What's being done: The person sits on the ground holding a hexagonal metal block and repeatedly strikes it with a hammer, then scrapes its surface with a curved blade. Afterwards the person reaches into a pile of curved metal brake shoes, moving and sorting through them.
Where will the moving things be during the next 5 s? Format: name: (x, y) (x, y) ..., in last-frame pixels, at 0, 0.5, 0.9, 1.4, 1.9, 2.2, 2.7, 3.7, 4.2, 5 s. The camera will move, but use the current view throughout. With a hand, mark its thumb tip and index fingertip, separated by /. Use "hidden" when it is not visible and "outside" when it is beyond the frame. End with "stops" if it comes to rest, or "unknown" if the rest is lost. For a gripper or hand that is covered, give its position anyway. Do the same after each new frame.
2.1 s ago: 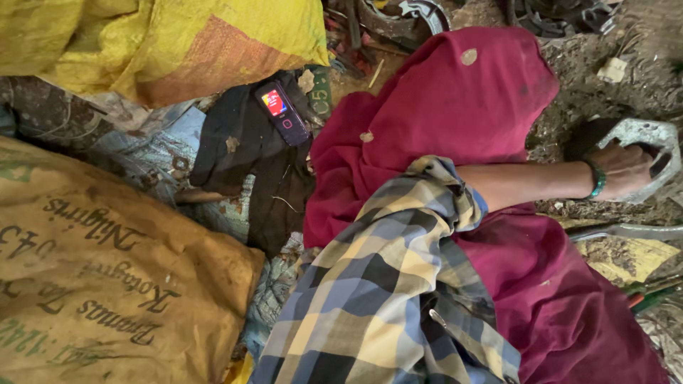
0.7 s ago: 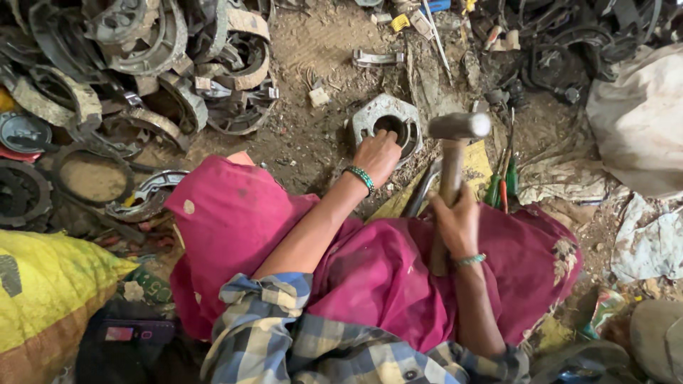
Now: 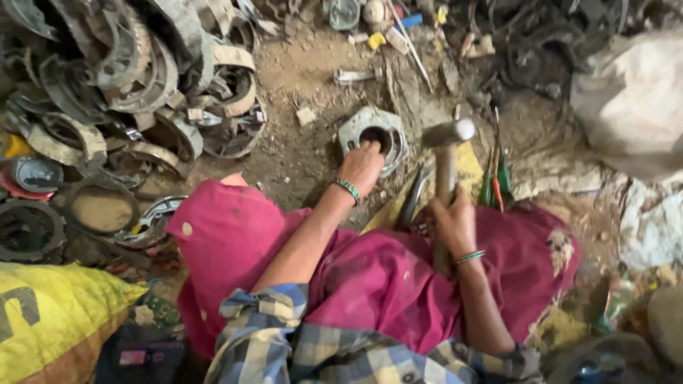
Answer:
curved grey metal piece: (393, 142) (393, 142) (393, 139) (391, 138) (390, 139) (389, 136) (389, 138) (378, 138) (387, 137) (389, 135)
wooden-handled hammer: (445, 173) (529, 166) (517, 162) (432, 174) (612, 217) (436, 175) (621, 224) (418, 179) (617, 210) (611, 200)
right hand: (433, 196)/(445, 190) (486, 186)/(493, 181) (481, 196)/(499, 189) (429, 200)/(440, 191) (585, 208)/(598, 196) (424, 203)/(439, 196) (566, 203)/(588, 195) (429, 200)/(439, 190) (538, 205)/(576, 197) (534, 211)/(563, 207)

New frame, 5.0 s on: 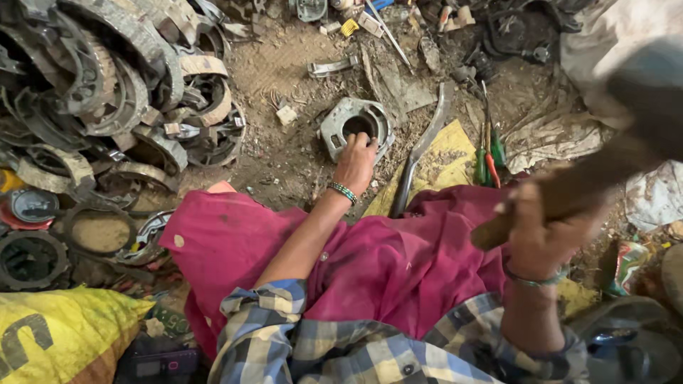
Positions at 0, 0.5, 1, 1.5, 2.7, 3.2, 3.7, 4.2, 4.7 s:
curved grey metal piece: (378, 123) (378, 122) (377, 123) (377, 122) (375, 122) (362, 108) (366, 140) (367, 130) (370, 127)
wooden-handled hammer: (603, 165) (433, 172) (567, 164) (472, 167) (437, 175) (425, 178) stops
left hand: (371, 153)/(375, 142) (371, 151)/(371, 147) (372, 155)/(373, 153) (371, 153)/(372, 150) (367, 152)/(367, 151) (367, 131)/(364, 125) (357, 118)/(350, 113) (365, 138)/(357, 111) (366, 155)/(364, 137)
right hand: (526, 185)/(555, 178) (424, 199)/(440, 191) (487, 184)/(502, 181) (450, 198)/(471, 186) (429, 200)/(441, 193) (419, 196)/(420, 193) stops

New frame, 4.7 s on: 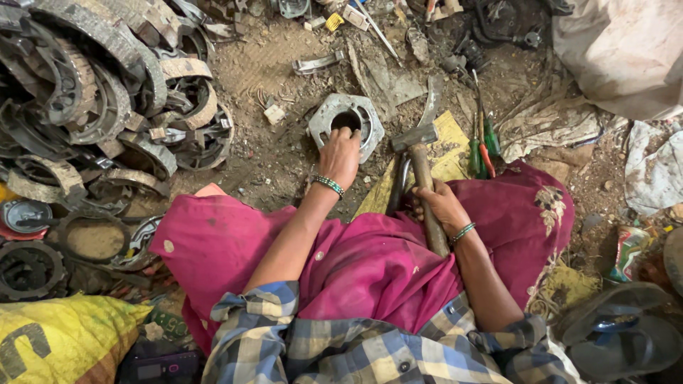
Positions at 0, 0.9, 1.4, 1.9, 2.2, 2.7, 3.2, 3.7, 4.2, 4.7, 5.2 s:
wooden-handled hammer: (420, 169) (499, 128) (555, 134) (426, 144) (604, 149) (432, 144) (482, 136) (549, 137) (417, 151) (609, 162) (473, 141)
left hand: (360, 150)/(357, 133) (363, 145)/(361, 146) (363, 147)/(363, 147) (360, 147)/(360, 146) (362, 150)/(362, 146) (354, 150)/(357, 142) (358, 148)/(358, 145) (357, 151)/(360, 138) (358, 148)/(359, 145) (358, 148)/(359, 138) (357, 145)/(358, 132)
right hand: (416, 190)/(416, 188) (450, 167)/(466, 153) (502, 167)/(538, 144) (417, 175)/(432, 161) (532, 156)/(560, 145) (422, 175)/(440, 163) (443, 174)/(453, 162) (495, 165)/(527, 153) (412, 182)/(425, 168) (508, 162)/(523, 156) (452, 181)/(471, 166)

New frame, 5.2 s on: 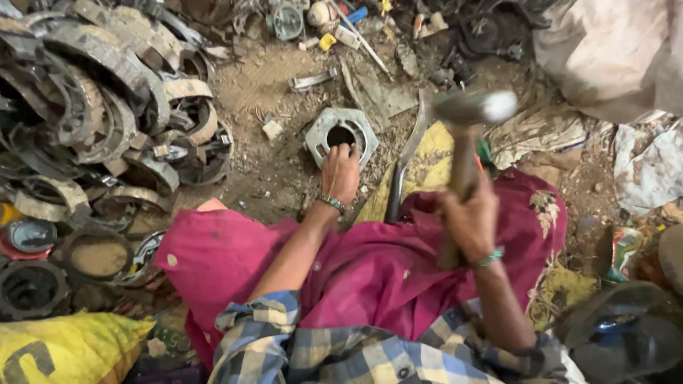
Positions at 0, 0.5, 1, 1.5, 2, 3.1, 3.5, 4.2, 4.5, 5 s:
wooden-handled hammer: (465, 149) (395, 163) (586, 138) (412, 167) (592, 158) (401, 178) (529, 144) (435, 169) (560, 166) (427, 168)
right hand: (447, 189)/(464, 173) (408, 187)/(421, 174) (518, 162)/(537, 150) (408, 197)/(423, 179) (494, 176)/(516, 164) (401, 201)/(415, 188) (477, 184)/(500, 169) (427, 203)/(444, 186) (477, 186)/(497, 177) (418, 185)/(420, 184)

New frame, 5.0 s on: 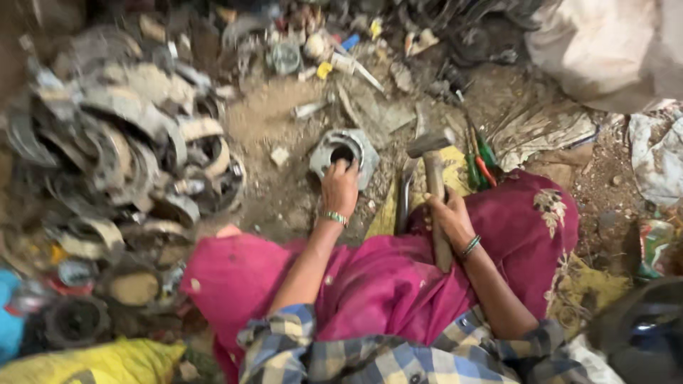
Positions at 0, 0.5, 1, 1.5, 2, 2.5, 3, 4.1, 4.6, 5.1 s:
curved grey metal piece: (353, 148) (331, 149) (318, 142) (322, 143) (335, 146) (347, 149) (341, 151) (349, 156) (355, 156) (356, 154)
wooden-handled hammer: (434, 177) (454, 172) (441, 165) (503, 114) (500, 127) stops
curved metal blade: (407, 181) (407, 181) (407, 181) (407, 181) (406, 170) (411, 161) (421, 159) (369, 152) (591, 119) (402, 129)
left hand: (358, 174)/(357, 161) (335, 171)/(331, 148) (323, 176)/(320, 152) (324, 179)/(320, 155) (350, 176)/(332, 152) (346, 153)/(344, 145) (333, 151)/(327, 139) (347, 166)/(336, 145) (350, 167)/(346, 146) (351, 165)/(348, 145)
right hand: (428, 195)/(431, 193) (435, 158)/(432, 161) (420, 151)/(410, 152) (506, 126)/(486, 119) (391, 185)/(400, 187) (391, 200)/(409, 199) (402, 176)/(401, 176) (396, 192)/(399, 179) (461, 127)/(471, 121) (413, 176)/(423, 166)

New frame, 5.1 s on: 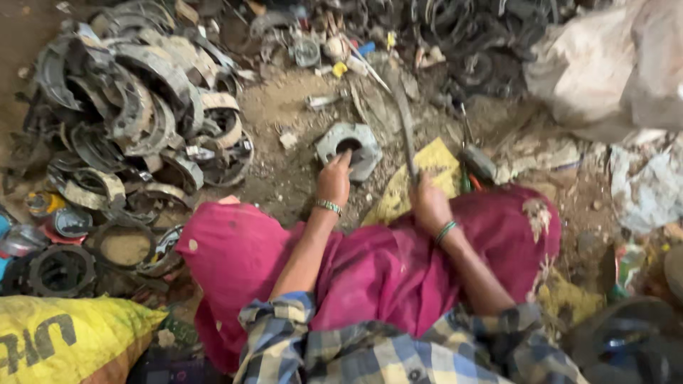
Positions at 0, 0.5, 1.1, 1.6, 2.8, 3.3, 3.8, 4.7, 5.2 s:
curved metal blade: (406, 128) (387, 158) (469, 151) (606, 140) (601, 113) (451, 94) (384, 142) (553, 89) (405, 121)
right hand: (409, 182)/(420, 174) (407, 186)/(411, 179) (413, 178)/(422, 173) (522, 139)/(511, 139) (516, 134)/(519, 129) (429, 170)/(441, 166) (399, 189)/(408, 181) (470, 144)/(482, 141) (403, 177)/(416, 167)

